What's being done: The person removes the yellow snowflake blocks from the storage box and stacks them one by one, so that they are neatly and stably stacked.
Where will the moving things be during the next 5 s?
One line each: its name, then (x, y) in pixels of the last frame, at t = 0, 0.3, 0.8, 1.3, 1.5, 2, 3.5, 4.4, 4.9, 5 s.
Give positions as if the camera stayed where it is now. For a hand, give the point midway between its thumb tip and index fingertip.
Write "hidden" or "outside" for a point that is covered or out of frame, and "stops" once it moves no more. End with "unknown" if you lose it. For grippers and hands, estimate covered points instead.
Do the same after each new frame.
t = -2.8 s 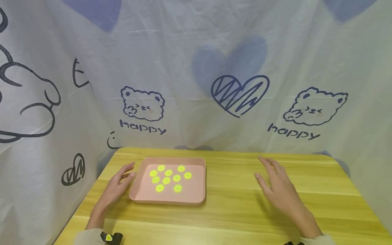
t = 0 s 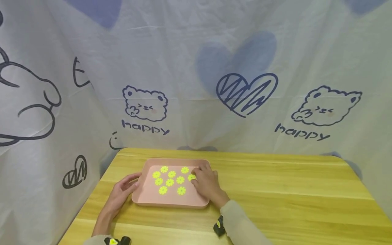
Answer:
yellow snowflake block: (192, 178) (192, 178) (198, 168) (214, 169) (219, 173) (229, 174) (230, 178) (229, 180) stops
right hand: (191, 173) (192, 174) (198, 163) (211, 165) (216, 167) (226, 170) (227, 175) (225, 177) (222, 172) (219, 171)

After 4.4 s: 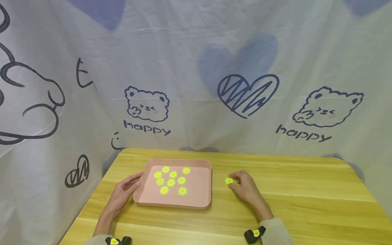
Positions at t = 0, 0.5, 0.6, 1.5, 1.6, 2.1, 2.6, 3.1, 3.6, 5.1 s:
yellow snowflake block: (183, 191) (183, 191) (183, 191) (183, 191) (183, 191) (182, 191) (182, 190) (189, 183) (200, 182) (223, 178)
right hand: (226, 178) (223, 173) (220, 172) (186, 180) (184, 181) (182, 187) (182, 185) (188, 179) (198, 177) (219, 175)

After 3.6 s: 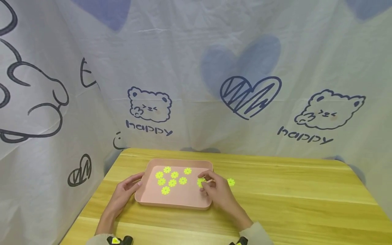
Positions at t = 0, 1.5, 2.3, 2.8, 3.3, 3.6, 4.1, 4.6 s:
yellow snowflake block: (202, 182) (225, 179) (232, 178) (231, 180) stops
right hand: (200, 177) (221, 176) (228, 175) (228, 178) stops

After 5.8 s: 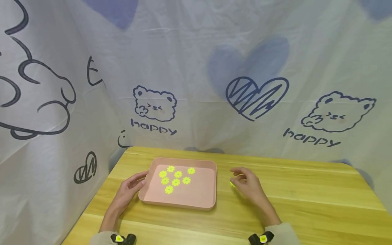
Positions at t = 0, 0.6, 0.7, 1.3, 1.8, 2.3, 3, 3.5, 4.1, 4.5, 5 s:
yellow snowflake block: (186, 180) (186, 180) (186, 180) (186, 180) (187, 181) (187, 183) (191, 180) (201, 181) (216, 181) (224, 178) (231, 177)
right hand: (227, 172) (204, 173) (201, 173) (189, 175) (187, 178) (188, 180) (191, 175) (200, 176) (213, 177) (221, 175) (227, 174)

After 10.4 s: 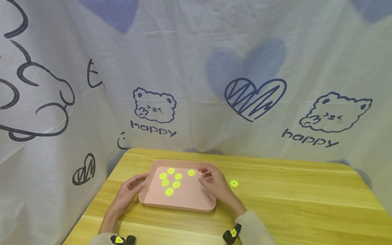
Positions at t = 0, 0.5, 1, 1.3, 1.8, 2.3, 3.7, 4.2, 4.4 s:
yellow snowflake block: (192, 173) (192, 173) (190, 177) (190, 178) (190, 180) (199, 176) (227, 177) (235, 177) (237, 178)
right hand: (197, 171) (191, 170) (189, 173) (188, 176) (190, 176) (198, 172) (224, 173) (230, 174) (233, 175)

